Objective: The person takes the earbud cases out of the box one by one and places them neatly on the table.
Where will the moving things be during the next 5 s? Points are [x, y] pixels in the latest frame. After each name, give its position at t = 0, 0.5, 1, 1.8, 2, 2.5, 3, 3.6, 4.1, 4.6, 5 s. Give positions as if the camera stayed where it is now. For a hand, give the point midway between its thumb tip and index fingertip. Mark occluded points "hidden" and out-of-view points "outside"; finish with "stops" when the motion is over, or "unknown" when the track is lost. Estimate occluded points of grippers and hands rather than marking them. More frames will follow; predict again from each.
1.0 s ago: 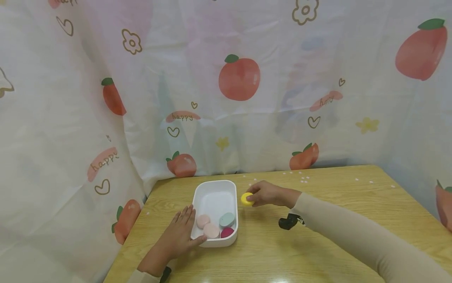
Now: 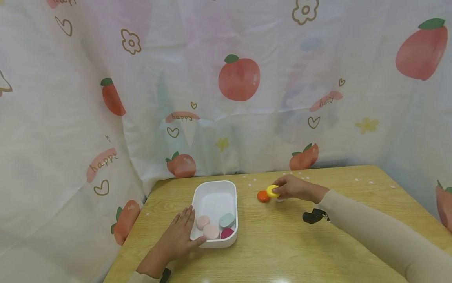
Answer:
yellow round earbud case: [273, 191] [283, 192] [290, 191] [295, 195] stops
right hand: [279, 190] [288, 189] [296, 189] [301, 193] [301, 193] [301, 193] [301, 194] [303, 191] [296, 186] [280, 186] [264, 186]

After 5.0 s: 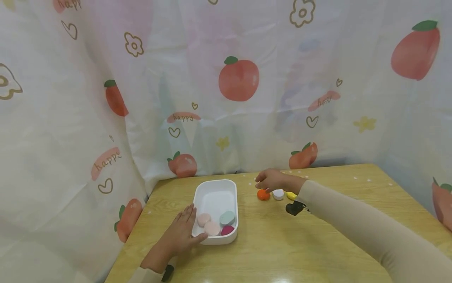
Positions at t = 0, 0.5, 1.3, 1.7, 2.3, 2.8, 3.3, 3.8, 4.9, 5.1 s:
pale blue earbud case: [227, 218] [227, 218] [227, 218] [227, 218] [227, 218] [227, 218] [221, 222] [217, 219] [214, 209] [214, 209]
right hand: [264, 184] [247, 189] [229, 200] [220, 206] [217, 210] [223, 214] [223, 218] [221, 219] [217, 212] [217, 211]

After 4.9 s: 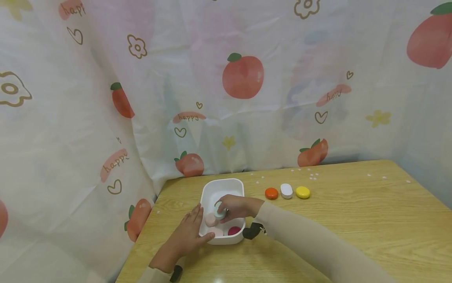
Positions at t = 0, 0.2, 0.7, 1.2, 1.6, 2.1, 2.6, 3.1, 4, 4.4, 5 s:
pale blue earbud case: [220, 210] [219, 210] [220, 211] [221, 211] [224, 207] [230, 205] [237, 200] [246, 200] [275, 192] [286, 189] [303, 182]
right hand: [224, 212] [223, 211] [224, 209] [220, 207] [226, 208] [236, 205] [243, 198] [252, 199] [281, 191] [293, 187] [310, 179]

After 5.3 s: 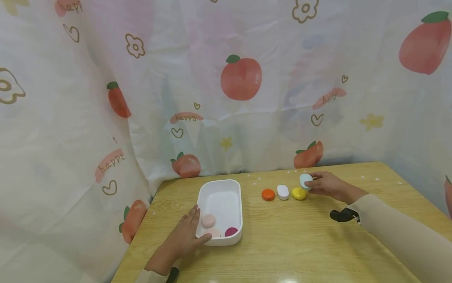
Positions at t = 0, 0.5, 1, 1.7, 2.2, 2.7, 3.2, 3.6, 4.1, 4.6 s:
pale blue earbud case: [306, 182] [312, 186] [314, 189] stops
right hand: [312, 179] [319, 183] [322, 187] [322, 189] [322, 189] [323, 186] [314, 180] [299, 177] [285, 178] [273, 183]

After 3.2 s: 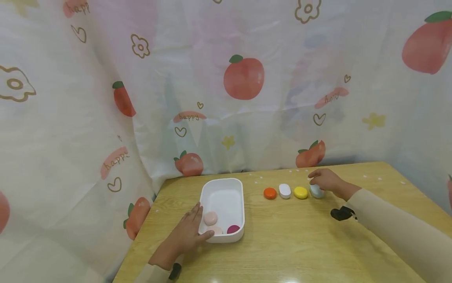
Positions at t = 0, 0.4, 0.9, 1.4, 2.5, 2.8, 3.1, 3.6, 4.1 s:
right hand: [316, 179] [301, 176] [287, 177] [275, 182] [253, 188] [247, 188] [240, 189] [229, 197] [223, 204]

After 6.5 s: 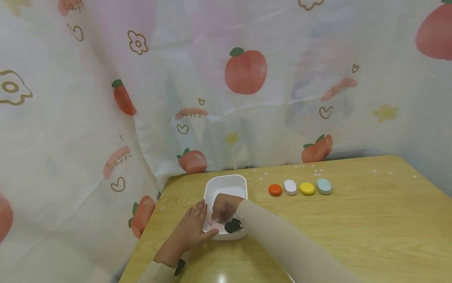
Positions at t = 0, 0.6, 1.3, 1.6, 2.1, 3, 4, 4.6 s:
pink round earbud case: [213, 217] [216, 213] [223, 207] [226, 206] [233, 205] [250, 204] [270, 211] [278, 210]
right hand: [221, 217] [222, 210] [230, 202] [233, 201] [241, 200] [258, 199] [279, 208] [285, 207]

